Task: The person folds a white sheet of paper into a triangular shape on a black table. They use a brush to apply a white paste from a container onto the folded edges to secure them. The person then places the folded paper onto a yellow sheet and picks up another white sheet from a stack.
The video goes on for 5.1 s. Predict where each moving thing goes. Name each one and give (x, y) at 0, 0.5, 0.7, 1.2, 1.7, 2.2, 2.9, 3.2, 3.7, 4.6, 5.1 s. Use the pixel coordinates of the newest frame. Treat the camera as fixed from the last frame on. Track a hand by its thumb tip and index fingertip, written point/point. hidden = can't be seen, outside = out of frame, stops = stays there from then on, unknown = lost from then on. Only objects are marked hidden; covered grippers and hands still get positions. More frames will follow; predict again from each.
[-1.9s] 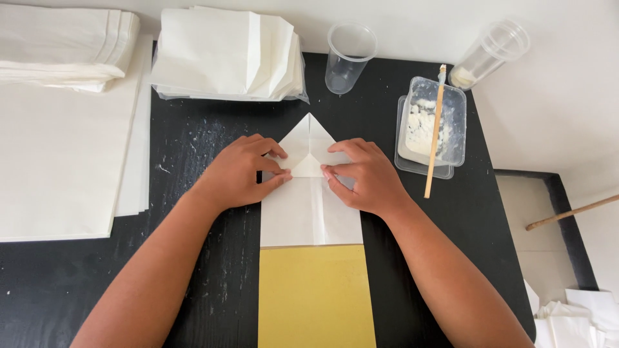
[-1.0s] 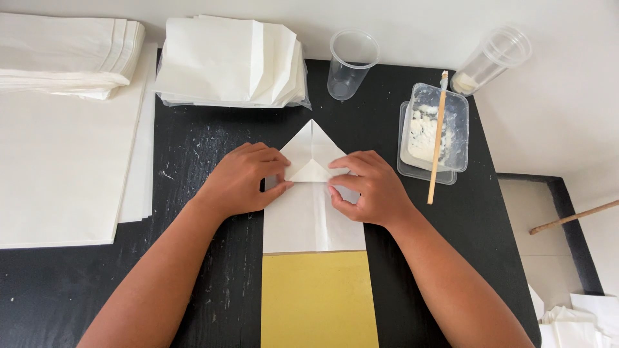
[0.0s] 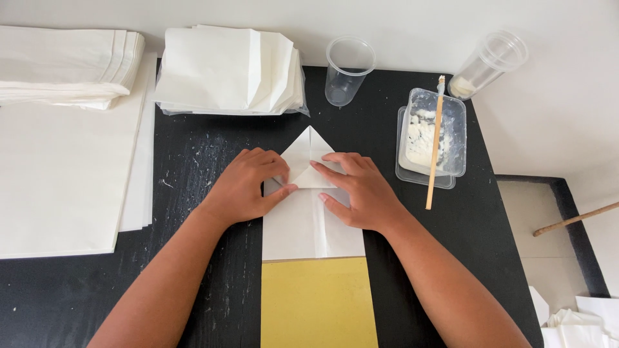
wooden-handled paste brush: (435, 142) (435, 142) (435, 142) (435, 142) (468, 136) (504, 108) (513, 107) (519, 98) (514, 96) (526, 102) (511, 101)
folded white paper bag: (311, 200) (313, 200) (319, 210) stops
left hand: (295, 187)/(288, 185) (298, 193)/(285, 188) (310, 200)/(315, 166) (307, 214)/(321, 171) stops
right hand: (324, 197)/(313, 170) (338, 198)/(338, 188) (379, 156)/(376, 131) (456, 145)/(429, 117) (461, 116)/(453, 101) (454, 115)/(455, 118) (463, 114)/(461, 107) (467, 111)/(467, 106) (458, 113)/(462, 108) (465, 109)/(471, 104) (460, 109)/(464, 109)

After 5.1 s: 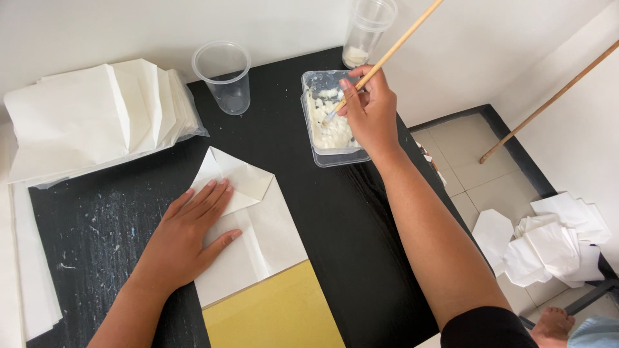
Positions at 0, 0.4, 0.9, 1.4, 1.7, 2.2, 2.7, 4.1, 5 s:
wooden-handled paste brush: (385, 59) (388, 58) (391, 53) (404, 63) (398, 69) (323, 105) (320, 116) (292, 151) (297, 157)
left hand: (234, 233)/(232, 187) (236, 232)/(232, 187) (236, 233)/(232, 188) (212, 211)/(211, 187) (212, 209)/(214, 188) (238, 225)/(243, 199) (237, 210)/(235, 190) (236, 206)/(193, 165) (236, 207)/(192, 165)
right hand: (345, 81)/(349, 79) (347, 78)/(352, 76) (344, 80)/(349, 77) (372, 62)/(373, 66) (386, 58)/(381, 63) (294, 113)/(295, 108) (286, 123)/(290, 114) (242, 168)/(243, 164) (245, 170)/(246, 167)

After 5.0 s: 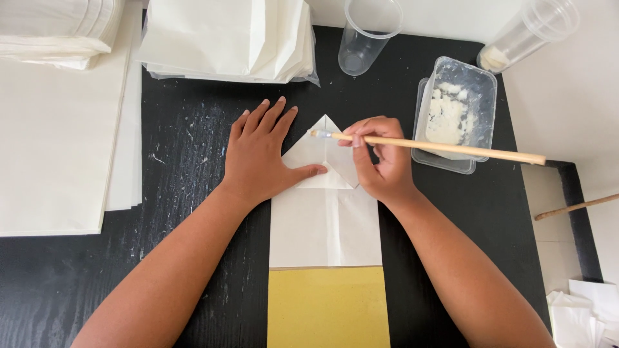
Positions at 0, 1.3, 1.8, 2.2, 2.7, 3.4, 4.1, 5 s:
wooden-handled paste brush: (424, 145) (458, 130) (466, 129) (468, 120) (428, 120) (435, 130) (438, 135) (441, 151)
left hand: (323, 169)/(295, 111) (322, 169)/(302, 121) (333, 156)/(329, 123) (333, 170)/(328, 117) (331, 174)/(329, 116) (330, 173)/(329, 113) (331, 173)/(327, 112) (344, 187)/(333, 149)
right hand: (357, 137)/(359, 135) (388, 116)/(392, 117) (411, 112)/(416, 111) (405, 114)/(411, 116) (368, 117)/(378, 122) (371, 118)/(379, 126) (371, 120)/(379, 127) (383, 127)/(396, 125)

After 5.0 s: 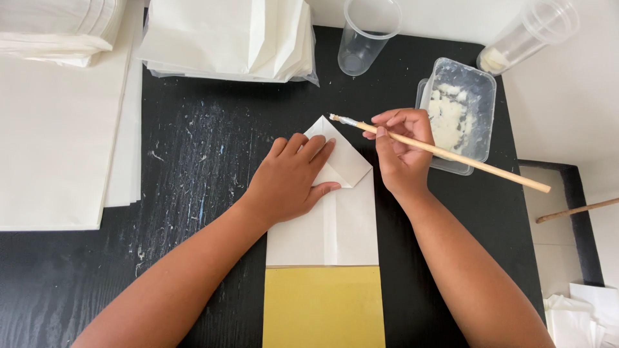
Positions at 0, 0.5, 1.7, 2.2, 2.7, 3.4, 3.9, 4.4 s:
wooden-handled paste brush: (437, 152) (421, 163) (459, 158) (434, 137) (438, 158) (444, 140) (459, 151) (424, 166)
right hand: (379, 127)/(392, 126) (362, 142)/(364, 144) (384, 146)/(385, 153) (370, 126)/(368, 126) (377, 136)/(373, 141) (369, 133)/(383, 126) (384, 129)/(388, 116) (360, 146)/(365, 148)

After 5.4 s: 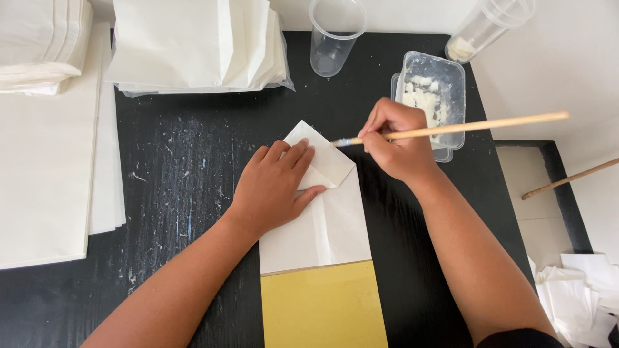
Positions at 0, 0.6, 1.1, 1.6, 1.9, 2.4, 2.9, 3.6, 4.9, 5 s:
wooden-handled paste brush: (447, 130) (408, 141) (407, 143) (424, 144) (431, 138) (470, 100) (422, 94) (430, 103) stops
folded white paper bag: (310, 203) (310, 203) (310, 203) (310, 203) (310, 203) (310, 203) (310, 203) (310, 203) (286, 204) (286, 206)
yellow card sheet: (322, 307) (322, 307) (322, 307) (322, 307) (322, 307) (322, 307) (322, 307) (322, 307) (323, 324) (325, 324)
left hand: (323, 189)/(310, 154) (322, 189)/(310, 154) (322, 189)/(310, 154) (323, 189)/(310, 154) (328, 193)/(309, 153) (324, 193)/(311, 149) (319, 190)/(312, 148) (311, 174)/(305, 160) (267, 152)/(264, 115) (265, 152)/(262, 114)
right hand: (365, 132)/(370, 138) (343, 127)/(344, 123) (344, 134)/(349, 117) (357, 131)/(359, 119) (360, 138)/(364, 136) (427, 74)/(436, 55) (439, 100)/(423, 67) (431, 94)/(423, 67) (275, 174)/(300, 158) (274, 177)/(299, 160)

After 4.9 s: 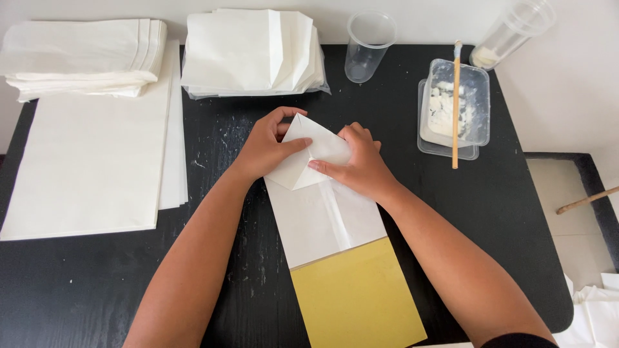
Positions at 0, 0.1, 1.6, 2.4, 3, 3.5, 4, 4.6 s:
folded white paper bag: (322, 193) (322, 195) (327, 190) (328, 186) (327, 182) stops
yellow card sheet: (356, 298) (357, 298) (353, 293) (345, 295) (341, 291) stops
left hand: (308, 145)/(306, 114) (307, 145)/(304, 113) (316, 156)/(309, 117) (297, 135)/(296, 107) (327, 148)/(314, 114) (322, 148)/(310, 109) (290, 120)/(299, 133) (327, 147)/(310, 132)
right hand: (314, 166)/(336, 153) (313, 168)/(335, 154) (328, 142)/(342, 145) (330, 143)/(345, 143) (331, 139)/(344, 137) (338, 134)/(349, 137) (335, 135)/(346, 136) (332, 141)/(346, 134)

